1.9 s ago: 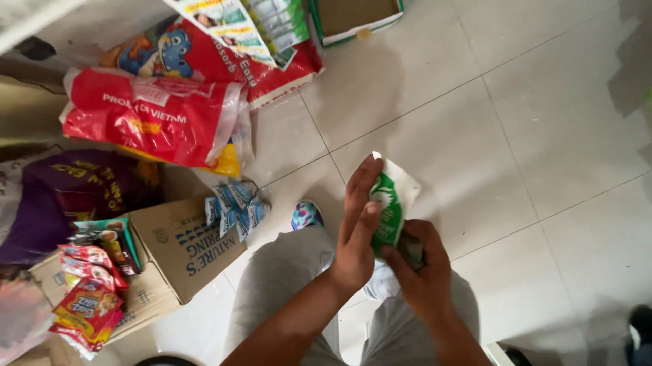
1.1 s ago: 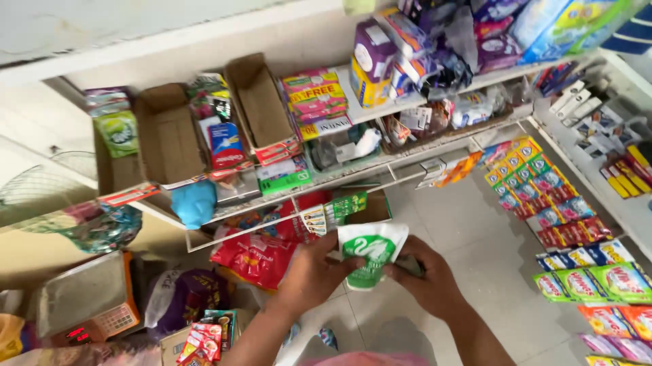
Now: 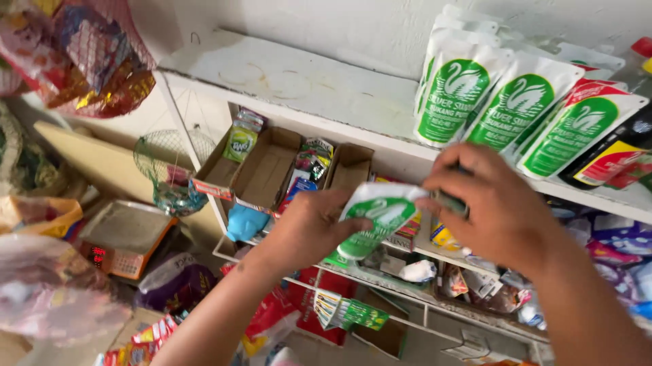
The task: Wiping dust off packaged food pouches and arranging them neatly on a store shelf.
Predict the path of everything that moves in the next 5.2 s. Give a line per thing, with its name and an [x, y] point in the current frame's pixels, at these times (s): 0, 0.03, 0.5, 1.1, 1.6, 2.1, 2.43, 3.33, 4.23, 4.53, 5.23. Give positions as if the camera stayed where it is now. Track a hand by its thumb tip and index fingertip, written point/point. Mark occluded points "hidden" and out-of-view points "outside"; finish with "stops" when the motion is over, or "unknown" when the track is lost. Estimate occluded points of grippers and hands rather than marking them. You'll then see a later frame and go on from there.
green and white Silver Swan vinegar pouch: [377, 219] [369, 203] [336, 38] [386, 34] [386, 31] [384, 34] [387, 32] [387, 35] [389, 36] [384, 30] [379, 27]
striped grey, green and blue cloth: [450, 198] [445, 182] outside outside outside outside outside outside outside [469, 32] [462, 130]
left hand: [370, 227]/[370, 198] [362, 213]/[362, 185] [331, 46]/[325, 31] [383, 37]/[382, 21] [378, 34]/[376, 28] [374, 33]/[369, 31] [376, 32]/[370, 29] [375, 37]/[371, 26] [380, 37]/[369, 27] [383, 51]/[362, 15] [370, 52]/[346, 3]
right hand: [422, 215]/[423, 195] [415, 199]/[418, 179] [375, 11]/outside outside [407, 1]/outside [437, 18]/[437, 1] [443, 8]/outside [455, 15]/outside [459, 26]/[460, 5] unknown

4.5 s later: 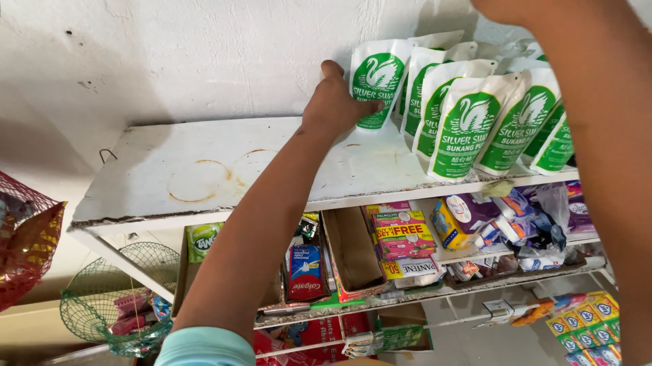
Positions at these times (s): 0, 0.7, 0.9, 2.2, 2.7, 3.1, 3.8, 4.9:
green and white Silver Swan vinegar pouch: [377, 84] [382, 89] [416, 95] hidden hidden hidden hidden hidden
striped grey, green and blue cloth: [473, 62] [544, 186] [571, 233] outside outside outside outside outside
left hand: [382, 107]/[337, 72] [378, 118]/[325, 69] [421, 190]/[401, 159] outside outside outside outside outside

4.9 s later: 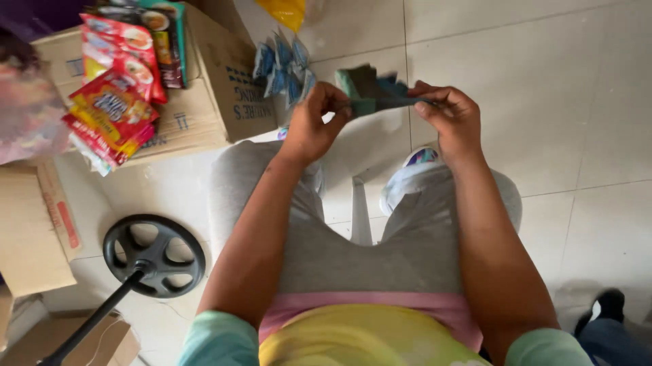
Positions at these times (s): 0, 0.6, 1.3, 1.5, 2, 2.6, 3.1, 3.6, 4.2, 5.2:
striped grey, green and blue cloth: [379, 91] [285, 250] outside [283, 311] outside outside outside outside [226, 356] [244, 319]
left hand: [348, 111]/[341, 98] [201, 172]/[177, 124] outside/[148, 340] [235, 291]/[245, 276] outside outside outside outside outside/[191, 316] [193, 330]/[152, 241]
right hand: [418, 107]/[424, 102] [334, 235]/[308, 194] outside/[306, 365] [307, 288]/[294, 270] outside outside outside outside [255, 357]/[281, 354] [265, 336]/[285, 290]

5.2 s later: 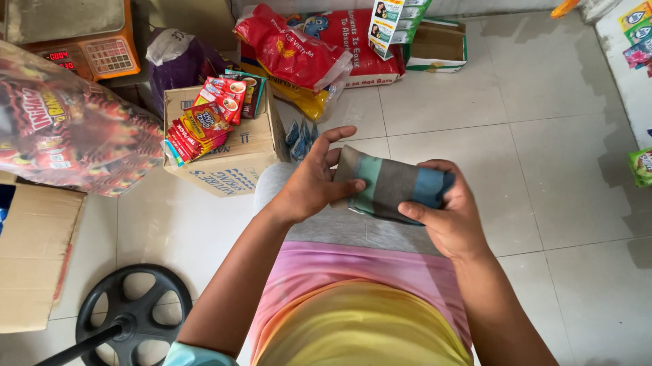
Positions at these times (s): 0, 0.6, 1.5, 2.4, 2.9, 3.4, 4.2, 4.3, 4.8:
striped grey, green and blue cloth: [393, 187] [379, 196] [376, 176] [377, 194] [376, 208] [395, 144] [389, 157] [387, 158] [394, 145]
blue Coco Mama coconut cream pouch: [314, 150] [314, 150] [314, 150] [314, 150] [314, 150] [330, 144] [339, 140] [339, 144] [374, 138]
left hand: [364, 188]/[356, 127] [362, 174]/[362, 144] [377, 182]/[361, 141] [385, 189]/[370, 155] [372, 175]/[378, 173] [350, 150]/[344, 145] [344, 155]/[334, 156] [341, 156]/[336, 161] [364, 152]/[356, 157]
right hand: [401, 208]/[416, 171] [388, 224]/[389, 207] [391, 196]/[392, 172] [377, 205]/[386, 192] [386, 207]/[378, 188] [392, 142]/[391, 133] [388, 160]/[385, 154] [390, 162]/[387, 157] [396, 145]/[396, 143]

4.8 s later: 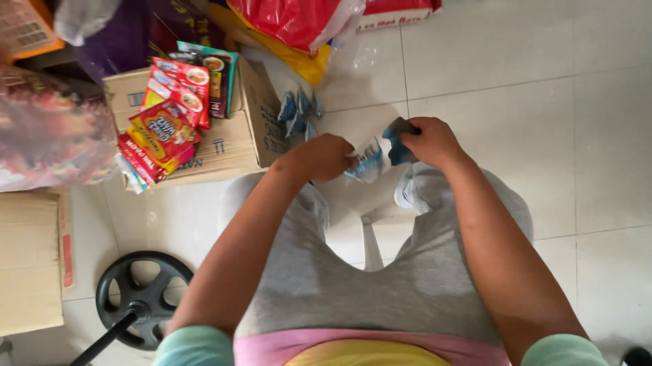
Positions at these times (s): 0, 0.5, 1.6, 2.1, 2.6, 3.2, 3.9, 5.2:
striped grey, green and blue cloth: [400, 140] hidden outside outside outside outside outside outside
blue Coco Mama coconut cream pouch: [369, 161] outside outside outside outside outside outside outside
left hand: [357, 161]/[347, 163] [345, 294]/[324, 246] [273, 341]/[298, 299] [261, 365]/[299, 324] [258, 355]/[292, 318] outside/[300, 349] outside outside/[331, 359]
right hand: [403, 143]/[403, 136] [406, 328]/[361, 280] outside outside outside outside outside outside

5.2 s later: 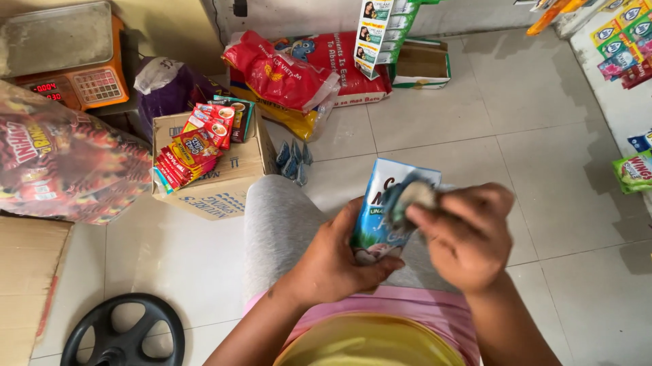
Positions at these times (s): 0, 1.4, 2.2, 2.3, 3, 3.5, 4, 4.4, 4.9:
striped grey, green and blue cloth: [410, 201] [423, 213] [372, 227] [365, 212] [363, 219] [383, 220] [397, 181] [380, 228] [388, 246]
blue Coco Mama coconut cream pouch: [392, 211] [381, 215] [348, 193] [351, 198] [347, 198] [321, 193] [387, 246] [364, 217] [343, 202]
left hand: [395, 267]/[384, 207] [382, 259]/[377, 200] [305, 203]/[357, 167] [313, 214]/[370, 179] [299, 221]/[357, 161] [261, 177]/[321, 143] [339, 202]/[406, 192] [313, 188]/[392, 177] [285, 163]/[362, 147]
right hand: [416, 224]/[411, 212] [411, 215]/[426, 191] [368, 243]/[360, 221] [364, 233]/[354, 213] [359, 241]/[350, 220] [378, 242]/[377, 217] [390, 207]/[384, 184] [385, 244]/[371, 229] [383, 248]/[393, 230]

